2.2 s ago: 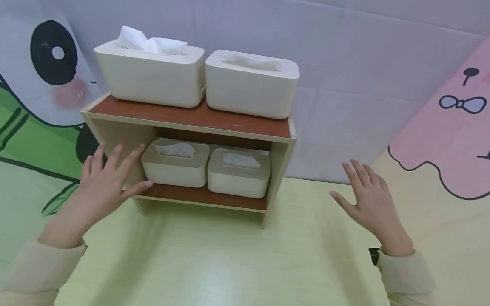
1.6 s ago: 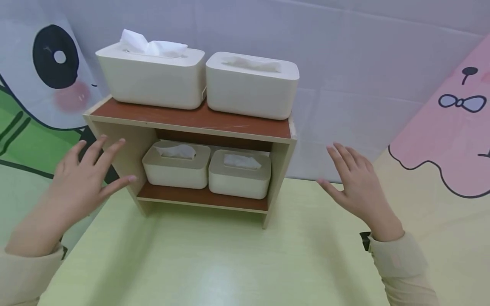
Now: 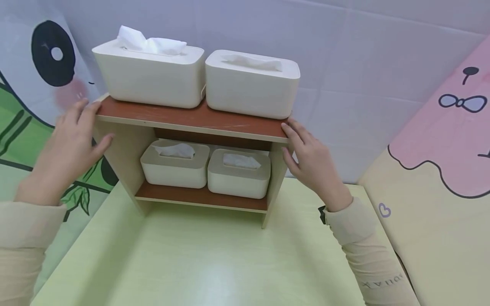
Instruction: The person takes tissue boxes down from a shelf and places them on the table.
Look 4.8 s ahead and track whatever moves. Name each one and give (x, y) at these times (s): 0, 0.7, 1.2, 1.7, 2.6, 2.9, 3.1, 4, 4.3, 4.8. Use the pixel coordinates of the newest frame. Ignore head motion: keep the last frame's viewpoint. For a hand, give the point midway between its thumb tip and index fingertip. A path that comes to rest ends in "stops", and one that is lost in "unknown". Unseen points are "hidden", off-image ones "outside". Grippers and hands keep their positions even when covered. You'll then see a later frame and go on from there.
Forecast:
wooden two-tier shelf: (198, 154) (198, 154) (197, 154) (197, 154) (211, 166) (216, 167) (216, 167) (233, 167) stops
left hand: (100, 118) (97, 112) (98, 112) (97, 113) (105, 128) (113, 129) (113, 128) (135, 128) (140, 128) (140, 127)
right hand: (277, 135) (277, 135) (278, 135) (277, 136) (295, 144) (301, 145) (300, 145) (321, 146) stops

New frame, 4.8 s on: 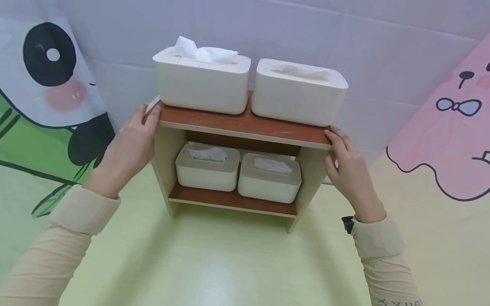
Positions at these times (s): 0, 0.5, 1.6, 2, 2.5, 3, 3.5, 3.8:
left hand: (149, 118) (161, 122) (162, 113) stops
right hand: (322, 141) (318, 142) (339, 117) (342, 93) (326, 76) (309, 73) (303, 76) (299, 78)

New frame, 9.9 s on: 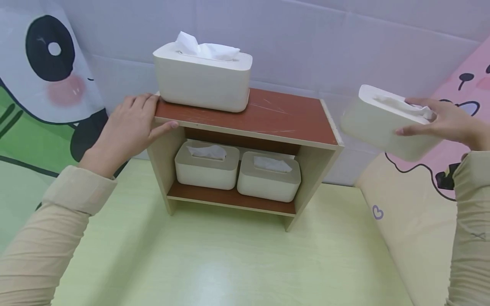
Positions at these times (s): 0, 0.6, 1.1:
cream tissue box: (390, 122) (383, 147) (374, 166)
right hand: (394, 113) (383, 140) (374, 161)

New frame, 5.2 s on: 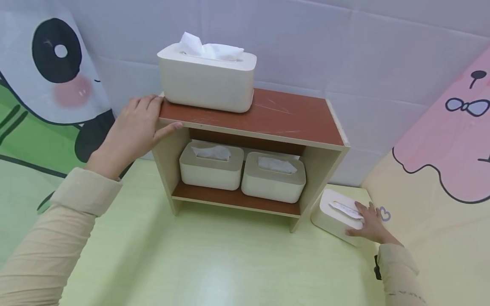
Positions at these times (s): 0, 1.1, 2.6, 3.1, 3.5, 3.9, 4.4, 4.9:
right hand: (343, 217) (354, 213) (357, 197) (355, 180) (352, 166) (353, 149) (354, 125) (333, 108)

